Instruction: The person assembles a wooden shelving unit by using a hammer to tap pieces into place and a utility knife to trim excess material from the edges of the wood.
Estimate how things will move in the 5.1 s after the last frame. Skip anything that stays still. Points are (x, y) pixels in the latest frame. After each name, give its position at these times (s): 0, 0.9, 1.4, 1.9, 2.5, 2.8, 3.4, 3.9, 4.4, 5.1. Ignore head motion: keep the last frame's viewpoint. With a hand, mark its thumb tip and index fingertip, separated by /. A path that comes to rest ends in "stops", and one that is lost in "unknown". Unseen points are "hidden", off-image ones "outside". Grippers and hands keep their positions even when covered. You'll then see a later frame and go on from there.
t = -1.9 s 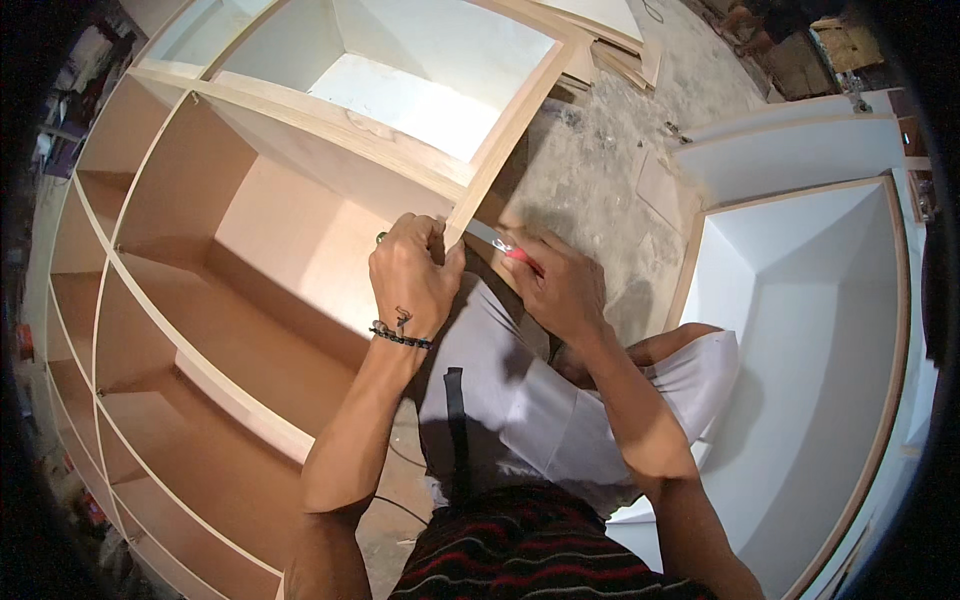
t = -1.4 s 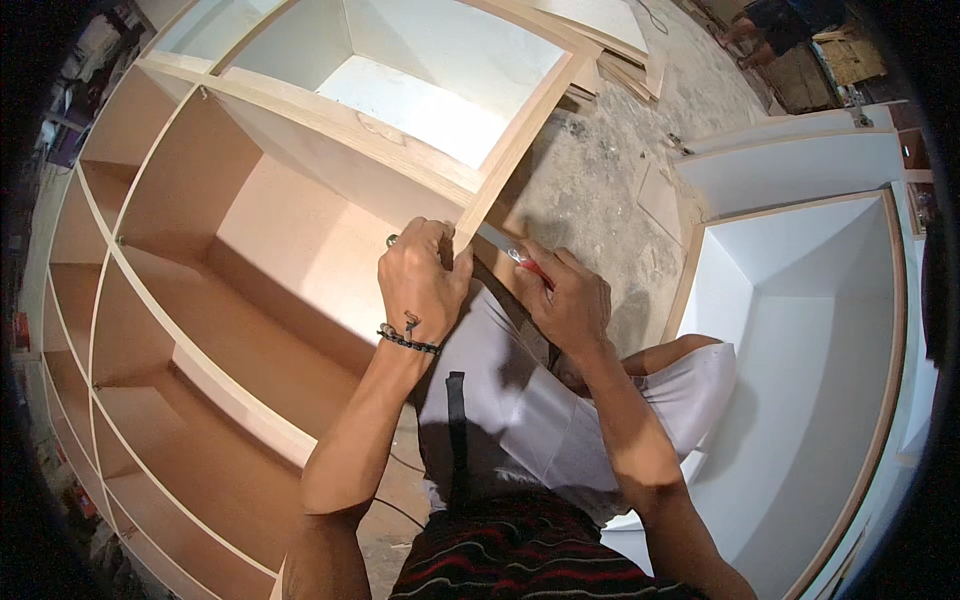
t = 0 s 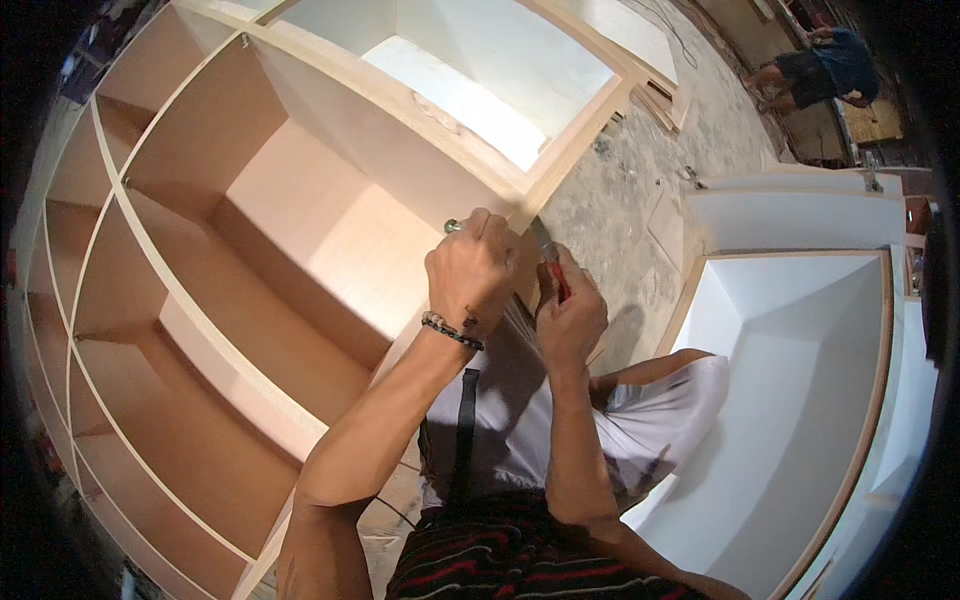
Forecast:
red utility knife: (555, 273) (592, 303) (573, 297) (568, 293) (578, 311) (574, 308) (572, 307) (572, 300) (571, 300) (578, 305)
left hand: (505, 249)/(499, 237) (522, 257)/(517, 254) (522, 251)/(517, 251) (524, 256)/(519, 250) (525, 256)/(518, 252) (526, 251)/(513, 249) (525, 250)/(513, 247) (524, 248)/(513, 248) (525, 249)/(513, 249) (520, 256)/(517, 242)
right hand: (552, 276)/(559, 243) (600, 250)/(585, 250) (569, 237)/(565, 259) (560, 218)/(556, 243) (557, 229)/(554, 253) stops

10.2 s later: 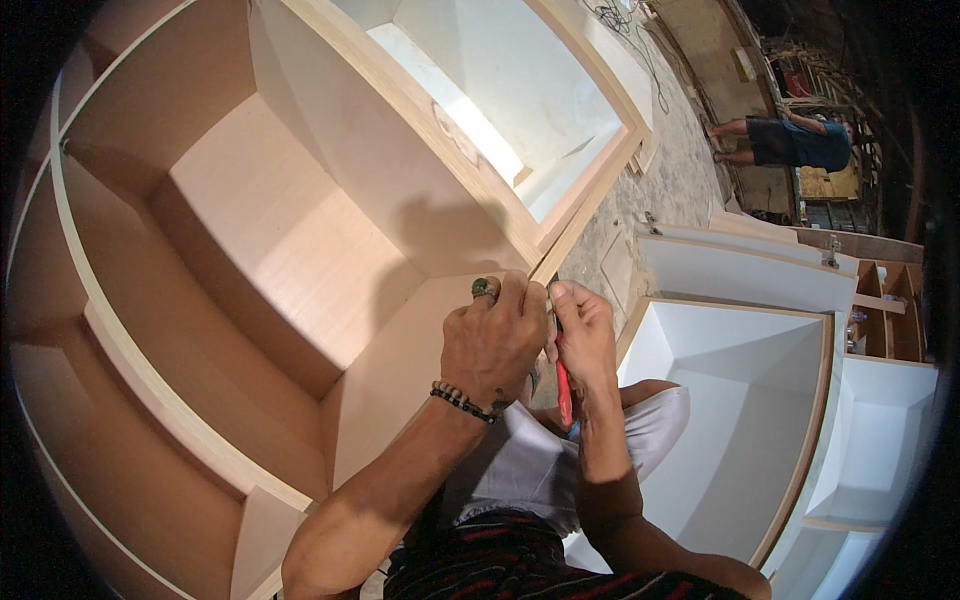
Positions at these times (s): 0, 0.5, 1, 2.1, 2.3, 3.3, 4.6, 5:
red utility knife: (561, 367) (561, 362) (563, 355) (612, 237) (587, 219) (593, 185) (588, 187) (578, 187)
right hand: (555, 283)/(542, 307) (554, 282)/(541, 304) (556, 279)/(540, 303) (587, 230)/(588, 229) (581, 224)/(588, 213) (568, 225)/(561, 231) (558, 242)/(549, 234) (555, 243)/(545, 236)

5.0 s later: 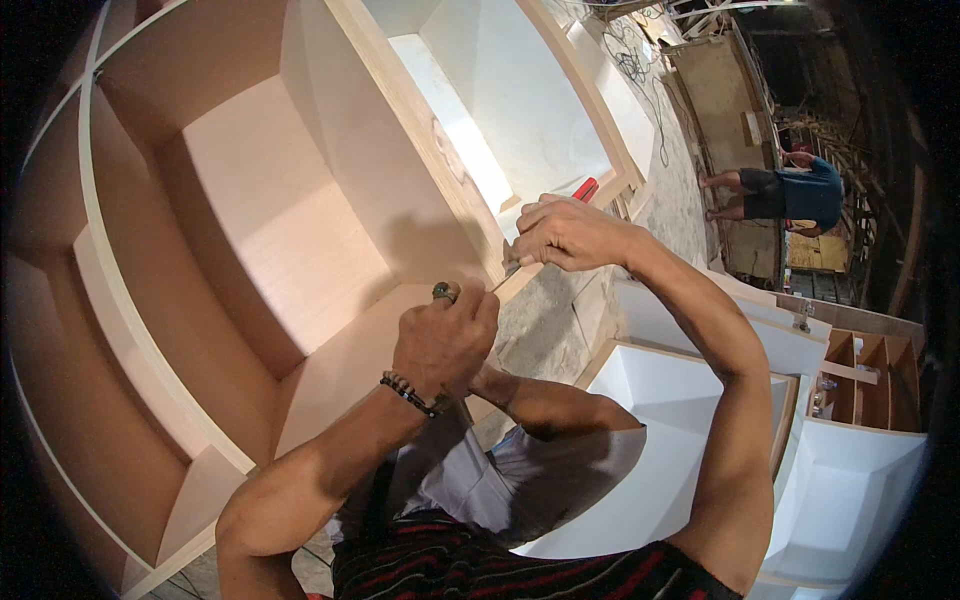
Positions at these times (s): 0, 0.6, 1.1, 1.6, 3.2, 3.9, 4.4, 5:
red utility knife: (555, 219) (549, 216) (543, 220) (539, 218) (552, 212) (599, 247) (567, 272) (607, 260)
left hand: (475, 326)/(475, 316) (481, 323)/(477, 318) (485, 330)/(483, 312) (483, 329)/(480, 317) (479, 325)/(478, 316) (472, 322)/(471, 315) (507, 312)/(477, 265) (457, 254)/(441, 249)
right hand: (524, 267)/(517, 259) (516, 266)/(527, 257) (512, 271)/(534, 260) (515, 271)/(532, 260) (520, 244)/(529, 246) (571, 266)/(544, 247) (544, 277)/(540, 266) (572, 263)/(560, 249)

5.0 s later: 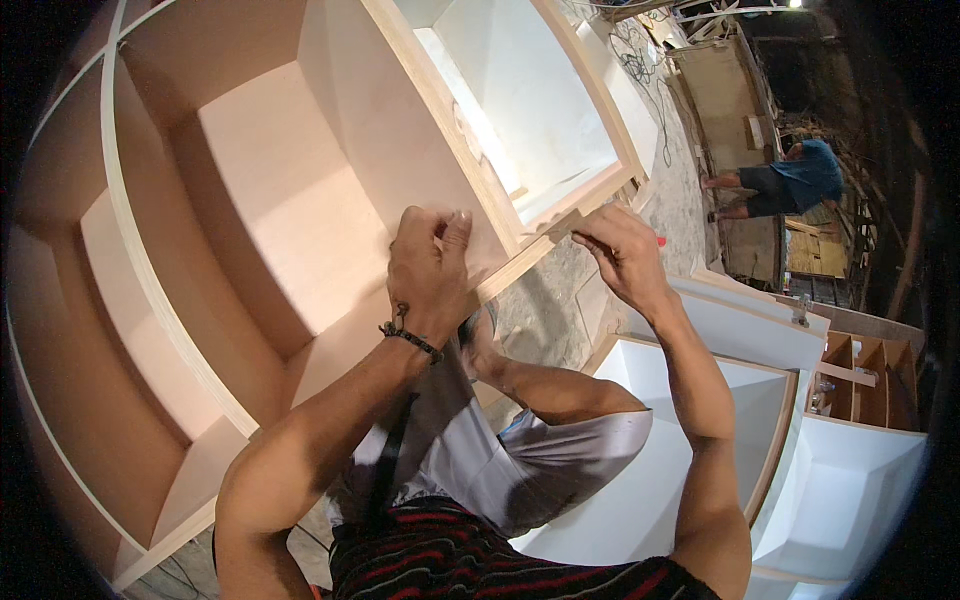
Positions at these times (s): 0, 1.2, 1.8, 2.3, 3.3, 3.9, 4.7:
red utility knife: (618, 240) (598, 219) (597, 224) (593, 224) (591, 223) (632, 235) (536, 353)
left hand: (477, 229)/(461, 224) (493, 301)/(488, 298) (492, 300)/(489, 297) (491, 299)/(488, 294) (486, 295)/(489, 290) (489, 293)/(486, 288) (499, 292)/(492, 283)
right hand: (585, 242)/(574, 229) (561, 252)/(545, 242) (559, 259)/(543, 240) (558, 251)/(543, 240) (563, 246)/(543, 238) (610, 240)/(602, 218) (553, 293)/(542, 283)

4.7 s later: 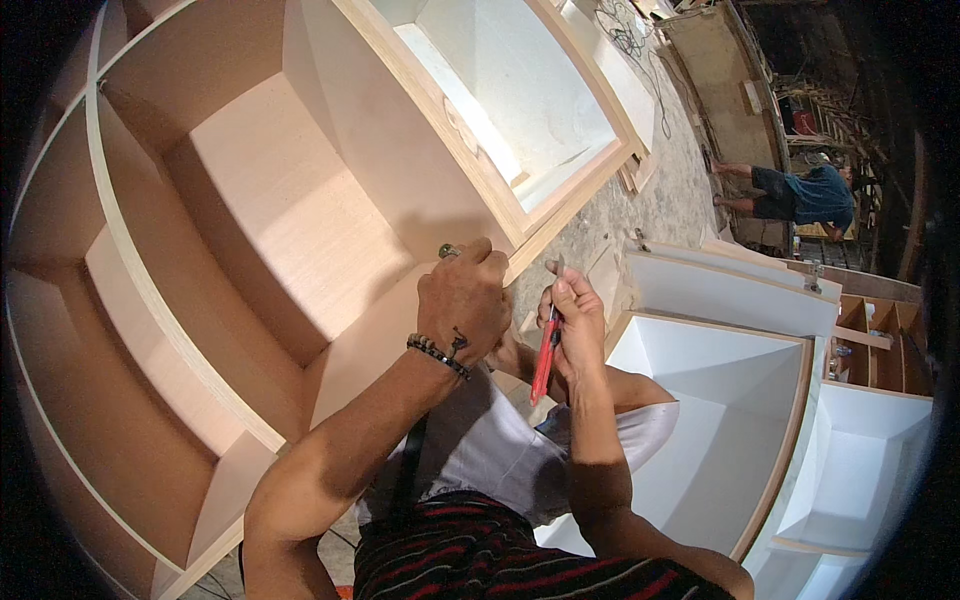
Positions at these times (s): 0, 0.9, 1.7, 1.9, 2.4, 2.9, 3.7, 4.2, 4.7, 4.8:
red utility knife: (547, 339) (528, 343) (543, 346) (544, 346) (542, 345) (547, 347) stops
right hand: (558, 277)/(547, 268) (537, 275)/(528, 275) (533, 266)/(525, 273) (532, 268)/(526, 277) (535, 267)/(526, 272) (535, 268)/(526, 273) (536, 266)/(530, 277) stops

